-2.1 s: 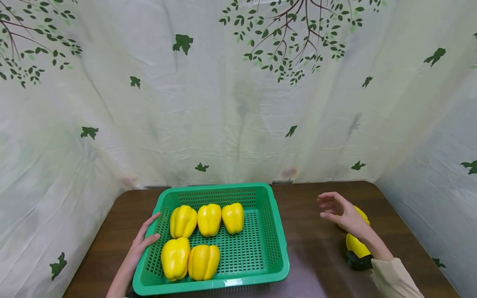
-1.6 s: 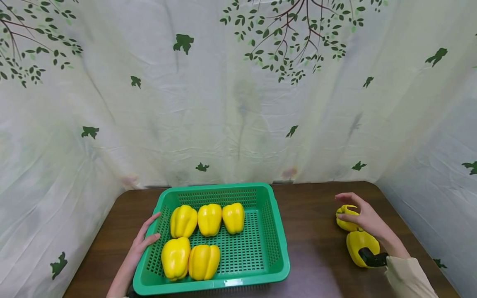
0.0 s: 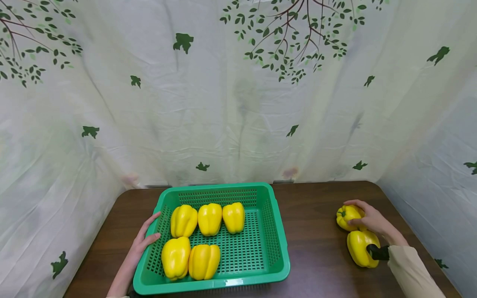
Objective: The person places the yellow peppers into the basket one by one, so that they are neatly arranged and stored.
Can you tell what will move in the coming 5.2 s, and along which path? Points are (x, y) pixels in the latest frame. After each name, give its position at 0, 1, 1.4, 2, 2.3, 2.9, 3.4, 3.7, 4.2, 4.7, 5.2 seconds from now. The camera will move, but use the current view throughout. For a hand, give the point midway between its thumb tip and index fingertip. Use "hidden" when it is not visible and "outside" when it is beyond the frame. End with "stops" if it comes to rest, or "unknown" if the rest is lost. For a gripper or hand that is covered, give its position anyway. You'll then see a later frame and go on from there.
yellow bell pepper: (350, 217) (312, 215) (306, 216) (304, 218) (304, 218) (304, 216) (303, 208) (300, 204) (292, 203) (277, 212) (261, 229)
right hand: (339, 214) (303, 205) (297, 204) (297, 209) (297, 213) (296, 214) (296, 206) (293, 203) (285, 202) (269, 210) (253, 228)

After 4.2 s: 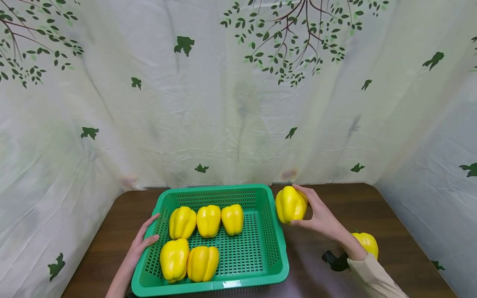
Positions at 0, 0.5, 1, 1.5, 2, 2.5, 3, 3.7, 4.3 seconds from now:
yellow bell pepper: (291, 204) (276, 213) (260, 230) (246, 245) (238, 250) (233, 254) (232, 255) stops
right hand: (284, 203) (268, 211) (252, 229) (238, 243) (230, 249) (223, 252) (221, 254) (228, 249) (245, 230)

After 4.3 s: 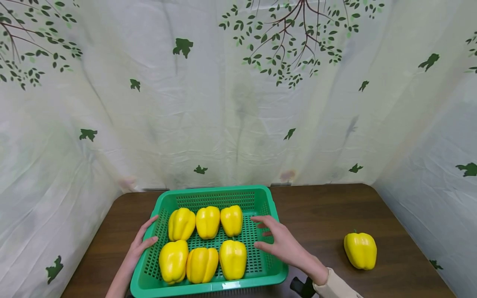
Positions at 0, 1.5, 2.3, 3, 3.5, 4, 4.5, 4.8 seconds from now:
yellow bell pepper: (360, 250) (360, 250) (360, 250) (350, 247) (324, 237) (311, 236) stops
right hand: (244, 231) (312, 212) (334, 224) (329, 225) (305, 217) (291, 218) (294, 220) (300, 227)

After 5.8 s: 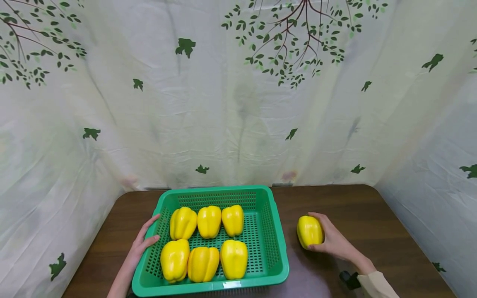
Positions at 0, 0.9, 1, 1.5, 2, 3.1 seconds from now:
yellow bell pepper: (310, 232) (287, 213) (281, 214) (263, 221) (256, 229) (254, 238)
right hand: (300, 230) (279, 213) (274, 213) (255, 219) (246, 228) (245, 234)

